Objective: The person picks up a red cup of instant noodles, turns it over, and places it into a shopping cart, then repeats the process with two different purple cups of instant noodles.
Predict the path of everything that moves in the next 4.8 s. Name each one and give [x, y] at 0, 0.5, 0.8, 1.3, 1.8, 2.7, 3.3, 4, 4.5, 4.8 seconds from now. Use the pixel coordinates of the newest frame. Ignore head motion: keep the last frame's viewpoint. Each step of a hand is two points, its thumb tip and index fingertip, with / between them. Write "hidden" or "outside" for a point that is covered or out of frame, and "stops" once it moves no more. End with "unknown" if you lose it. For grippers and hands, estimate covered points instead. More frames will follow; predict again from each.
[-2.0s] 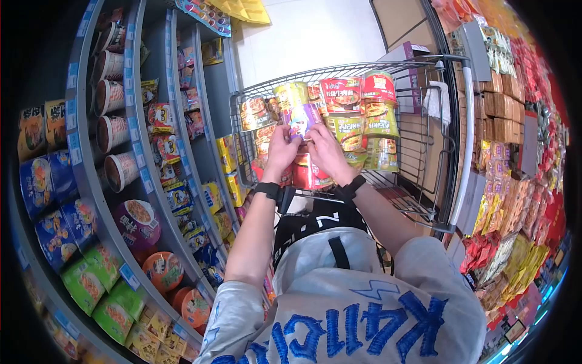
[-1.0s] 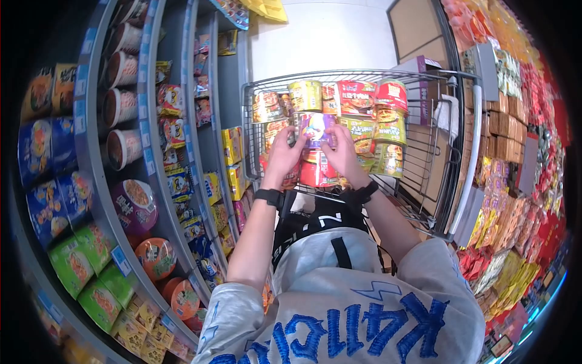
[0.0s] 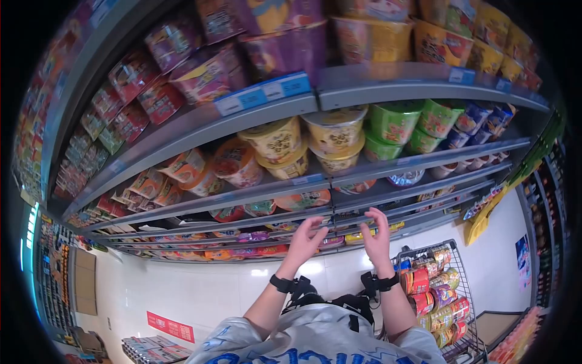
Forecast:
purple instant noodle cup: [209, 75] [209, 75] [209, 75] [206, 74] [198, 63] [189, 62] [172, 87] [267, 195] [272, 212] [279, 211]
left hand: [327, 230]/[323, 220] [179, 152]/[167, 134] [175, 105]/[162, 106] [179, 83]/[166, 87] [167, 64]/[158, 69] [137, 71]/[166, 66] [131, 132]/[130, 103] [252, 240]/[222, 202] [244, 227]/[251, 205] [253, 228]/[244, 205]
right hand: [365, 225]/[369, 215] [248, 137]/[247, 115] [217, 116]/[238, 75] [207, 101]/[229, 57] [197, 89]/[216, 46] [175, 104]/[204, 48] [181, 159]/[196, 75] [271, 226]/[307, 176] [292, 228]/[301, 193] [285, 227]/[305, 190]

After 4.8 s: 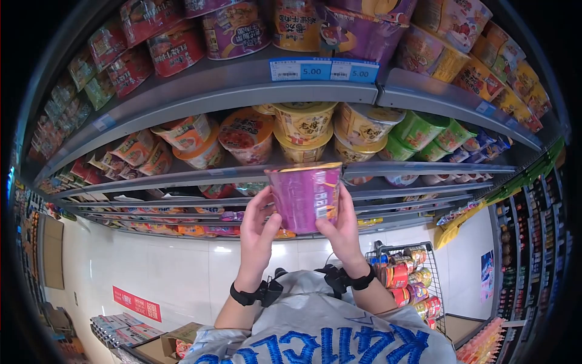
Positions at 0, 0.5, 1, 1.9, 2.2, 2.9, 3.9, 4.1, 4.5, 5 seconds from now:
purple instant noodle cup: [305, 197] [295, 202] [291, 200] [298, 201] [305, 204] [298, 206] [302, 208] [301, 208] [298, 212] [311, 215]
left hand: [281, 216]/[266, 187] [273, 214]/[268, 191] [263, 212]/[257, 192] [265, 210]/[262, 188] [269, 212]/[276, 194] [265, 208]/[271, 195] [267, 208]/[273, 194] [265, 210]/[267, 195] [271, 220]/[264, 198] [288, 244]/[274, 202]
right hand: [318, 217]/[336, 179] [324, 212]/[326, 183] [327, 217]/[326, 180] [329, 222]/[328, 187] [349, 219]/[325, 188] [330, 217]/[328, 186] [335, 214]/[337, 195] [330, 218]/[335, 192] [326, 224]/[328, 194] [333, 229]/[339, 194]

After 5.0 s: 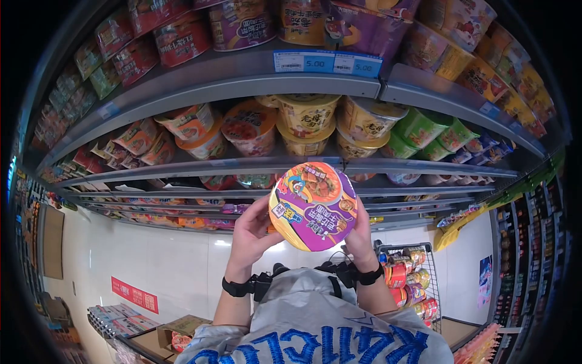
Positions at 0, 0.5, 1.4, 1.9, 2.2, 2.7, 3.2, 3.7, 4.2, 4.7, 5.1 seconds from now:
purple instant noodle cup: [311, 207] [293, 206] [261, 208] [313, 221] [364, 229] [422, 252] [431, 267] [421, 269] [418, 272] stops
left hand: [286, 236]/[274, 194] [267, 216]/[249, 182] [217, 206]/[236, 212] [277, 205]/[289, 210] [341, 213]/[342, 212] [424, 239]/[416, 231] [440, 275]/[436, 251] [428, 275]/[426, 258] [423, 281]/[423, 260] [421, 280]/[423, 258] [417, 265]/[413, 244]
right hand: [333, 222]/[340, 188] [330, 229]/[331, 192] [280, 217]/[286, 207] [335, 240]/[341, 226] [384, 253]/[391, 240] [434, 274]/[438, 262] [435, 285]/[439, 280] [422, 280]/[423, 282] [420, 279]/[421, 279] [422, 280]/[420, 283] [410, 279]/[410, 279]

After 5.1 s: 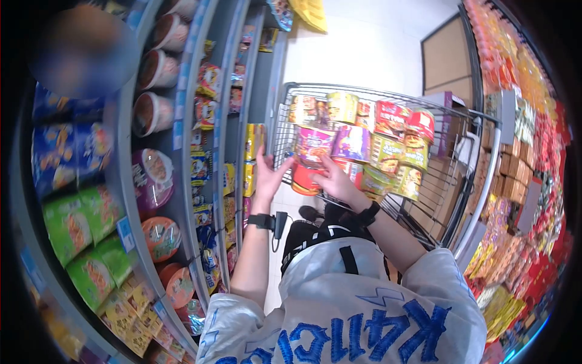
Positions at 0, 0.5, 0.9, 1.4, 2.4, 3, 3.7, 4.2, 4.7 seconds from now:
purple instant noodle cup: hidden hidden hidden hidden hidden outside outside [177, 359] [186, 356]
left hand: [291, 160]/[261, 147] [237, 245]/[221, 232] [202, 313]/[186, 294] outside unknown
right hand: [312, 174]/[319, 157] [251, 245]/[256, 214] [221, 301]/[211, 274] outside unknown

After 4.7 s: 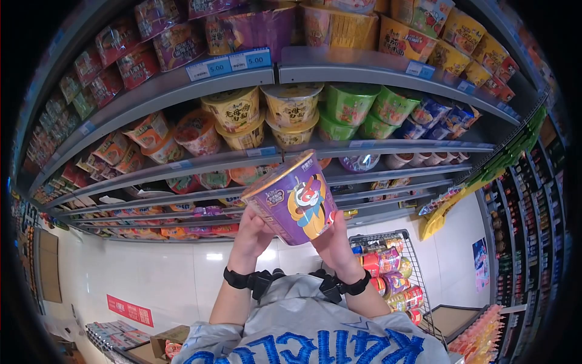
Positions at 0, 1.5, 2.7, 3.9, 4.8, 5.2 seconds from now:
left hand: [261, 220]/[274, 191] [270, 205]/[270, 188] [260, 212]/[278, 197] [260, 213]/[270, 195] [265, 213]/[264, 192] [264, 224]/[273, 198]
right hand: [338, 208]/[309, 197] [337, 207]/[334, 185] [321, 216]/[319, 186] [324, 229]/[329, 184] [309, 216]/[321, 184] [331, 207]/[316, 190]

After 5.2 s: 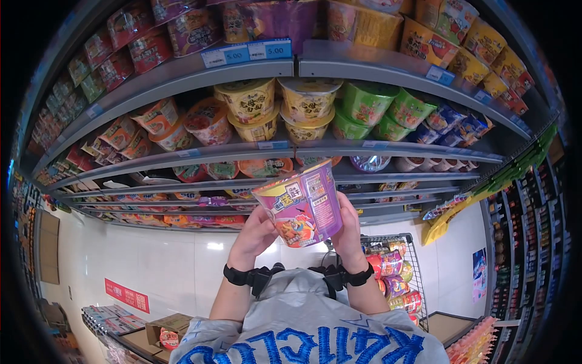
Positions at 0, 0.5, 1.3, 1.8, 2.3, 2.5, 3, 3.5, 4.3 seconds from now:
purple instant noodle cup: [299, 205] [296, 192] [292, 189] [285, 187] [279, 198] [277, 200] [336, 217] [406, 249] [430, 284]
left hand: [274, 221]/[284, 193] [269, 207]/[271, 188] [271, 213]/[253, 172] [243, 188]/[250, 176] [243, 193]/[261, 203] [242, 194]/[259, 203] [298, 196]/[311, 203] [398, 240]/[394, 222] [433, 275]/[429, 266]
right hand: [343, 207]/[328, 188] [318, 212]/[328, 180] [321, 218]/[329, 182] [312, 214]/[315, 187] [303, 201]/[306, 198] [298, 207]/[302, 202] [350, 246]/[362, 227] [402, 274]/[421, 259] [426, 296]/[431, 293]

